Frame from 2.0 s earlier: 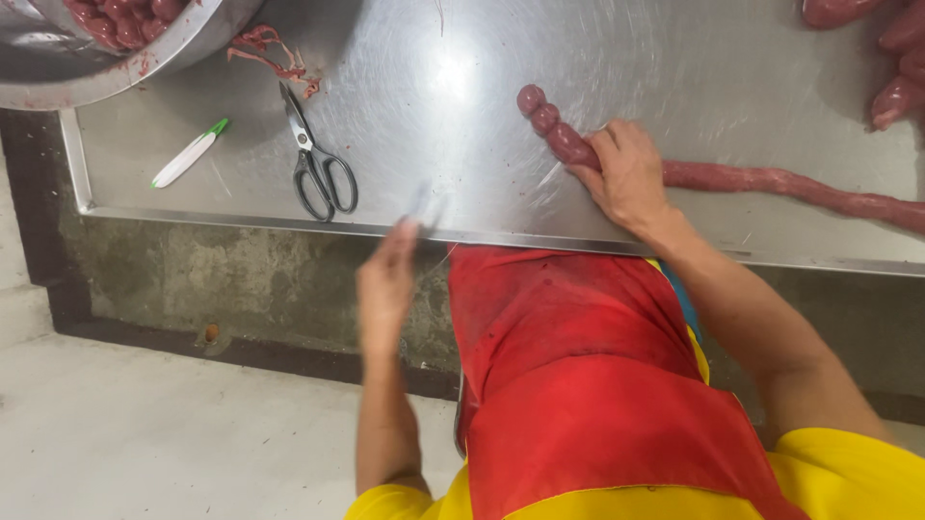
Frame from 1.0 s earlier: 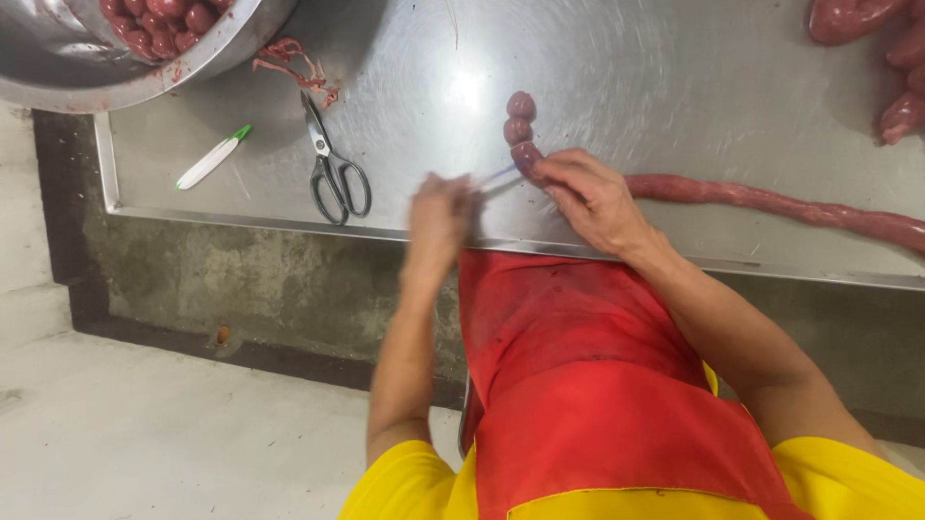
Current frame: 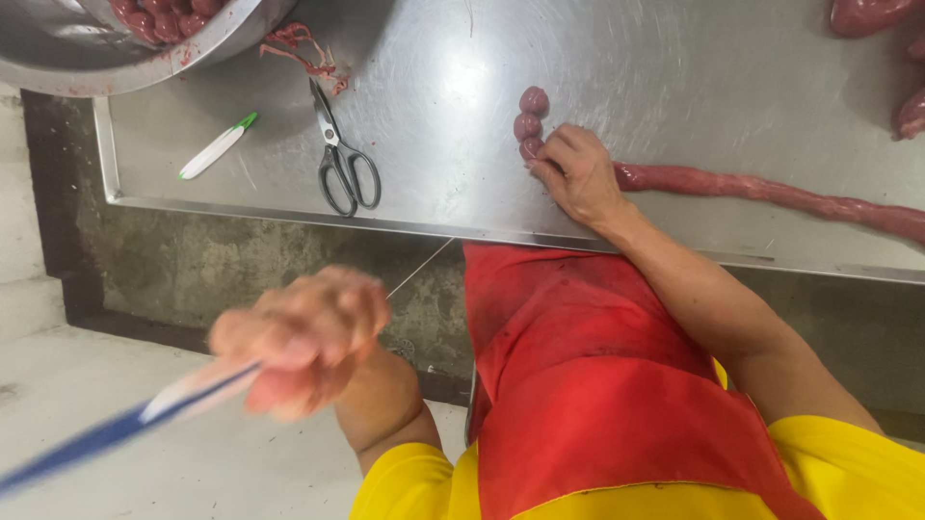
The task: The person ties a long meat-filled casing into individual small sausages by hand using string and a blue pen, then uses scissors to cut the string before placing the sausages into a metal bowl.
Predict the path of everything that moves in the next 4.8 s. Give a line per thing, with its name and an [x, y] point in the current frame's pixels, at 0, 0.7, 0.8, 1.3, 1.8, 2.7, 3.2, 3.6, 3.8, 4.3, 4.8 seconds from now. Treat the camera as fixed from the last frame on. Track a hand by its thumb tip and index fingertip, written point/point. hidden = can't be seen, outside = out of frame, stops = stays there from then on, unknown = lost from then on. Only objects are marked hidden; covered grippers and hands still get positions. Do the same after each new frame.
blue pen-like needle wound with string: [159, 409] [517, 196] [565, 126] [616, 50] [529, 126] [132, 430] [564, 128] [606, 81] [511, 125] [500, 132] [463, 372]
long meat-filled sausage casing: [658, 178] [681, 178] [683, 180] [672, 174] [648, 174] [662, 194] [679, 181] [686, 186] [678, 183] [663, 193] [657, 185]
left hand: [258, 379]/[310, 343] [505, 205]/[501, 182] [536, 151]/[532, 115] [590, 107]/[592, 86] [512, 160]/[520, 129] [176, 434]/[202, 380] [530, 156]/[532, 122] [599, 99]/[591, 90] [500, 126]/[510, 110] [518, 142]/[512, 126] [502, 364]/[518, 345]
right hand: [535, 166]/[545, 155] [574, 162]/[583, 137] [570, 153]/[576, 131] [544, 167]/[540, 146] [534, 173]/[532, 150] [531, 157]/[541, 152] [566, 163]/[569, 142] [556, 185]/[552, 148] [565, 174]/[562, 145] [545, 182]/[551, 155] [535, 180]/[559, 163]

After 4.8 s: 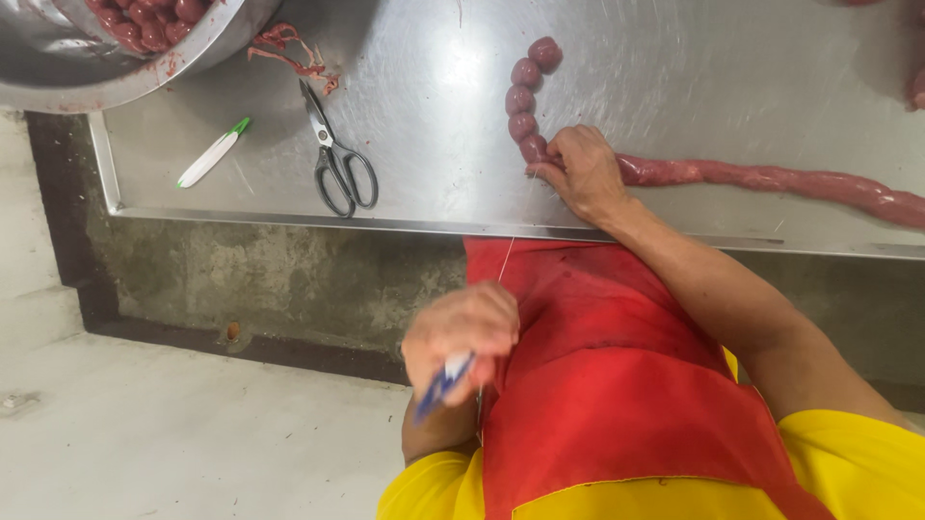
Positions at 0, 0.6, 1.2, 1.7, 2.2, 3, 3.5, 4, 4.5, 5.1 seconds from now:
blue pen-like needle wound with string: [449, 378] [203, 367] [433, 254] [473, 266] [498, 228] [552, 145] [522, 199] [489, 151] [514, 256] [370, 305]
long meat-filled sausage casing: [658, 172] [669, 175] [689, 179] [676, 185] [700, 172] [697, 180] [678, 191] [667, 185] stops
left hand: [489, 370]/[506, 349] [239, 365]/[245, 320] [443, 271]/[443, 249] [481, 300]/[468, 228] [484, 245]/[481, 216] [563, 156]/[559, 135] [511, 204]/[516, 178] [509, 162]/[510, 149] [540, 279]/[560, 266] [395, 329]/[409, 284]
right hand: [531, 173]/[555, 154] [552, 155]/[568, 148] [575, 191]/[590, 151] [553, 207]/[546, 156] [577, 166]/[588, 128] [577, 208]/[574, 175] [578, 208]/[570, 188] [548, 206]/[565, 175] [548, 193]/[569, 175] [560, 181]/[575, 173]

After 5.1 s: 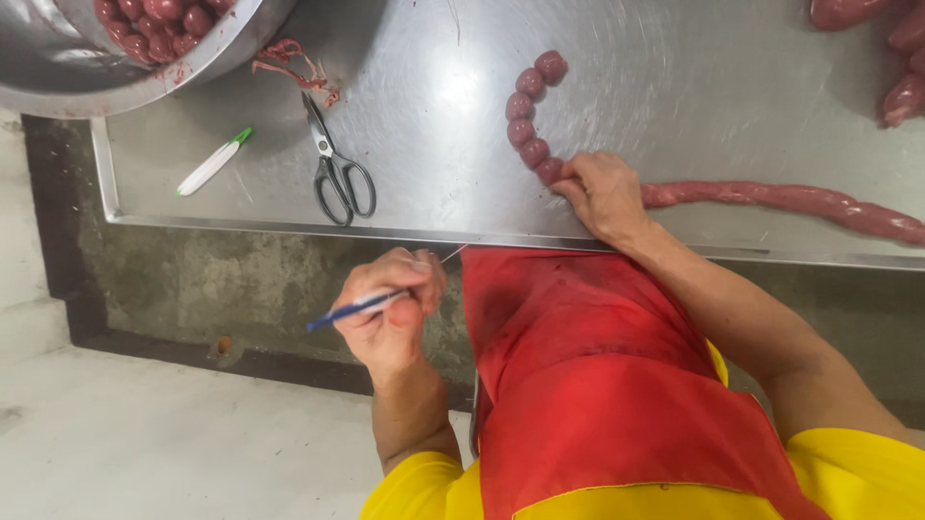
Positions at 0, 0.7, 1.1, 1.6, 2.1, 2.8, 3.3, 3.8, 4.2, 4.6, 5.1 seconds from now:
blue pen-like needle wound with string: [369, 303] [533, 177] [569, 163] [440, 227] [523, 185] [496, 178] [480, 258] [571, 171] [619, 189] [606, 239] [548, 205]
long meat-filled sausage casing: [665, 194] [680, 212] [677, 211] [691, 214] [681, 217] [673, 220] [704, 214] [682, 216] [684, 217] [705, 207] [701, 211]
left hand: [392, 327]/[407, 284] [533, 194]/[529, 166] [565, 180]/[559, 144] [444, 236]/[439, 218] [522, 199]/[515, 175] [505, 173]/[510, 157] [485, 252]/[498, 255] [561, 173]/[556, 146] [614, 200]/[606, 167] [609, 240]/[610, 221] [539, 210]/[536, 195]
right hand: [554, 190]/[569, 183] [576, 186]/[580, 176] [566, 189]/[569, 165] [577, 190]/[579, 205] [564, 199]/[567, 184] [560, 204]/[561, 205] [597, 170]/[590, 182] [579, 183]/[579, 172] [572, 196]/[566, 193] [588, 177]/[588, 178] [599, 172]/[589, 166]

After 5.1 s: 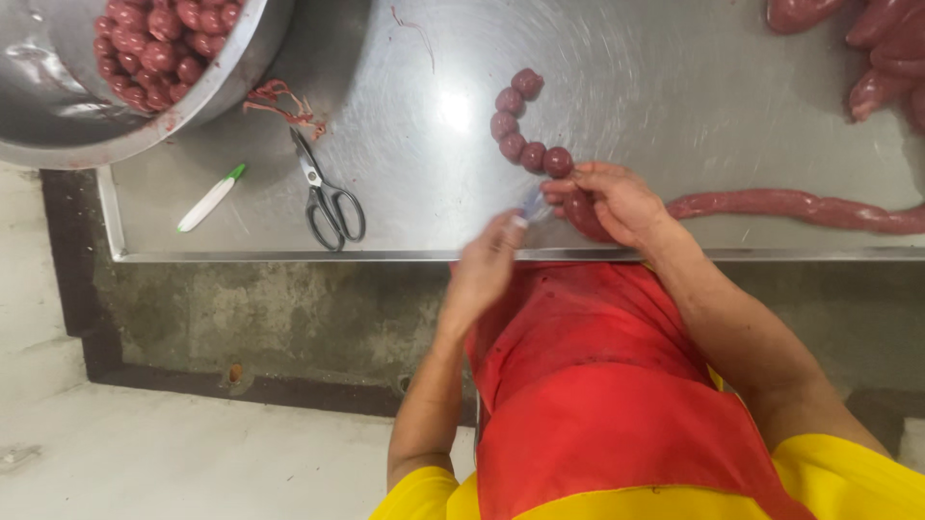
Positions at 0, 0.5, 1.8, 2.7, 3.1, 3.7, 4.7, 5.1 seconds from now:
blue pen-like needle wound with string: [523, 217] [564, 181] [515, 68] [425, 165] [425, 165] [422, 160] [505, 219] [420, 197]
long meat-filled sausage casing: [679, 208] [673, 208] [682, 220] [652, 184] [691, 177] [640, 167] [681, 168] [665, 169]
left hand: [516, 221]/[514, 208] [567, 201]/[566, 171] [514, 73]/[503, 51] [484, 140]/[474, 120] [692, 156]/[700, 140] [419, 178]/[403, 162] [490, 232]/[494, 205] [409, 205]/[405, 196]
right hand: [577, 179]/[566, 174] [576, 203]/[573, 187] [577, 223]/[570, 211] [656, 209]/[692, 201] [687, 193]/[712, 190] [733, 195]/[774, 159] [565, 110]/[574, 110] [537, 162]/[555, 124]

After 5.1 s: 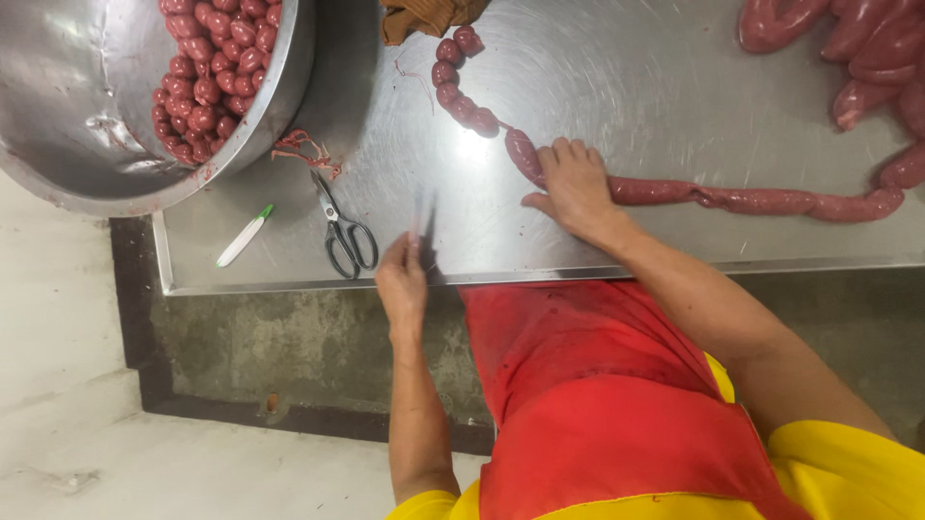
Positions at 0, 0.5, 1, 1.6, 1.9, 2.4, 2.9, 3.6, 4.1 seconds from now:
blue pen-like needle wound with string: [421, 231] [552, 88] [670, 119] [497, 155] [417, 128] [380, 183] [271, 269] [318, 266] [556, 125]
long meat-filled sausage casing: [650, 191] [644, 179] [637, 176] [621, 178] [623, 177] [619, 179] [616, 177] [638, 186] [638, 190]
left hand: [412, 239]/[409, 231] [538, 116]/[527, 104] [620, 143]/[613, 136] [477, 197]/[475, 170] [447, 150]/[439, 131] [418, 204]/[423, 198] [333, 303]/[369, 276] [336, 272]/[355, 247] [535, 141]/[521, 117]
right hand: [528, 193]/[541, 156] [538, 200]/[525, 163] [524, 207]/[521, 160] [513, 189]/[499, 176] [505, 180]/[512, 153] [502, 185]/[522, 171] [505, 191]/[515, 175] [522, 157]/[530, 155] [542, 202]/[538, 178]

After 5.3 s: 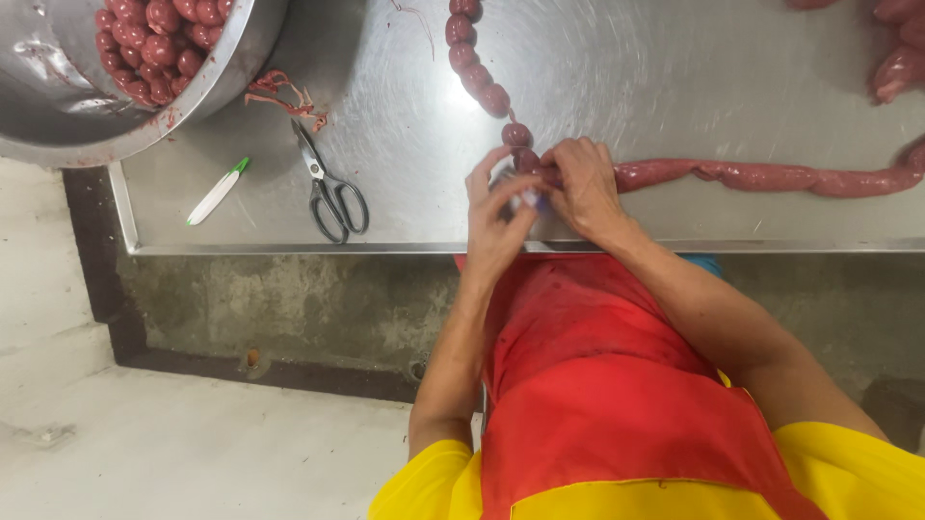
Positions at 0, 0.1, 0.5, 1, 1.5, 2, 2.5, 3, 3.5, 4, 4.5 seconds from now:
blue pen-like needle wound with string: [529, 199] [516, 230] [448, 315] [476, 199] [582, 133] [537, 154] [513, 196] [557, 201] [530, 249] [484, 183] [615, 118]
long meat-filled sausage casing: [643, 172] [644, 170] [642, 169] [686, 163] [678, 178] [673, 183] [669, 186] [662, 183] [654, 173] [698, 171] [688, 180]
left hand: [527, 199]/[530, 180] [534, 233]/[536, 219] [451, 352]/[478, 309] [473, 222]/[472, 182] [582, 130]/[573, 121] [556, 170]/[551, 153] [518, 194]/[517, 182] [550, 206]/[557, 187] [533, 277]/[545, 253] [482, 202]/[477, 174] [605, 132]/[587, 118]
right hand: [533, 186]/[544, 161] [532, 185]/[547, 166] [527, 175]/[537, 167] [566, 163]/[574, 138] [580, 208]/[572, 176] [585, 205]/[575, 176] [577, 199]/[568, 184] [564, 198]/[571, 172] [550, 189]/[562, 176] [580, 175]/[589, 158] [584, 196]/[578, 160]

